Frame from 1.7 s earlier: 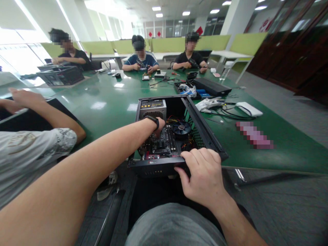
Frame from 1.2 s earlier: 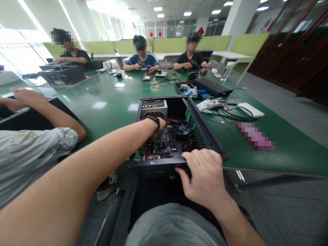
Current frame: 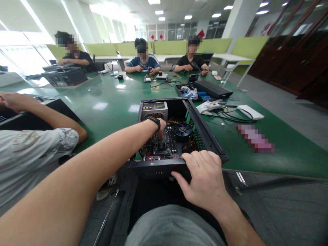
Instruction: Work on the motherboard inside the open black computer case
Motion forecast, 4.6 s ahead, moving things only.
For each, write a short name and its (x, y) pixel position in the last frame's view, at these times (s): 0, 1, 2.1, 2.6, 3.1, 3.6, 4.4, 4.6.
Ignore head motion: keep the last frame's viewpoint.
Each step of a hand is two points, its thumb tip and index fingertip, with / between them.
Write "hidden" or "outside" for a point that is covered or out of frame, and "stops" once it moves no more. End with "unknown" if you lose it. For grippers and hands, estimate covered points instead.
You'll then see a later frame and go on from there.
open black computer case: (173, 139) (164, 99) (173, 138) (173, 141) (173, 141) (173, 142) (168, 120) (165, 110)
left hand: (161, 140)/(160, 132) (150, 100)/(147, 99) (162, 135)/(161, 130) (157, 142)/(160, 136) (156, 145)/(159, 137) (156, 145)/(160, 137) (157, 107)/(155, 103) (152, 99)/(149, 96)
right hand: (178, 170)/(182, 160) (165, 101)/(168, 95) (178, 170)/(179, 163) (180, 176)/(179, 167) (180, 176)/(179, 167) (179, 176)/(179, 167) (169, 133)/(177, 127) (165, 116)/(172, 110)

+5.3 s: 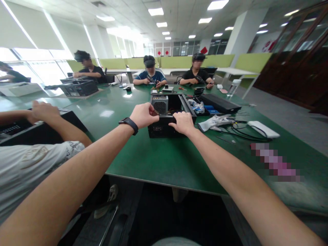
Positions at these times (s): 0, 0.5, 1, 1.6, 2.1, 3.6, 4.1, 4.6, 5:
open black computer case: (170, 117) (178, 145) (185, 166) (185, 167) (186, 167) (185, 166) (175, 133) (170, 114) (169, 117)
left hand: (158, 117)/(154, 114) (167, 138)/(165, 134) (164, 161)/(165, 153) (163, 163)/(165, 154) (163, 164)/(166, 154) (172, 158)/(169, 149) (164, 121)/(162, 118) (158, 118)/(155, 116) (155, 117)/(153, 114)
right hand: (170, 122)/(175, 117) (180, 167)/(186, 162) (192, 212)/(194, 203) (193, 212)/(195, 202) (193, 212)/(195, 203) (186, 210)/(194, 198) (173, 144)/(182, 137) (171, 115)/(174, 110) (169, 124)/(174, 118)

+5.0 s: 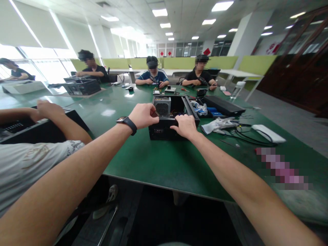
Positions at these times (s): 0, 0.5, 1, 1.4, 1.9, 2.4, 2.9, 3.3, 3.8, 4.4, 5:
open black computer case: (172, 119) (181, 147) (190, 170) (190, 171) (190, 170) (190, 171) (190, 171) (190, 171) (190, 171) (186, 160) (173, 119)
left hand: (158, 119)/(156, 116) (172, 141)/(170, 137) (172, 160)/(171, 152) (167, 163)/(168, 154) (165, 167)/(169, 156) (166, 168)/(169, 155) (166, 168)/(169, 156) (167, 169)/(170, 157) (166, 167)/(169, 156) (177, 144)/(175, 138) (161, 115)/(157, 113)
right hand: (172, 125)/(177, 120) (184, 169)/(189, 163) (198, 217)/(200, 207) (198, 220)/(201, 211) (198, 218)/(201, 209) (199, 220)/(202, 211) (200, 220)/(202, 211) (199, 220)/(202, 211) (199, 220)/(202, 210) (189, 195)/(196, 186) (173, 123)/(178, 117)

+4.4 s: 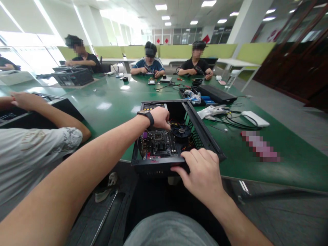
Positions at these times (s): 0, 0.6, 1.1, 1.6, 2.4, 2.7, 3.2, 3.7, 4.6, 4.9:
open black computer case: (174, 138) (166, 106) (164, 100) (164, 101) (172, 138) (174, 148) stops
left hand: (168, 127)/(167, 123) (152, 100)/(149, 98) (149, 105)/(146, 104) (148, 106)/(145, 105) (164, 131)/(162, 128) (161, 146)/(160, 140) (155, 149)/(157, 142) stops
right hand: (175, 166)/(182, 159) (166, 109)/(171, 104) (167, 103)/(170, 98) (166, 106)/(169, 101) (173, 166)/(175, 157) (178, 187)/(178, 176) stops

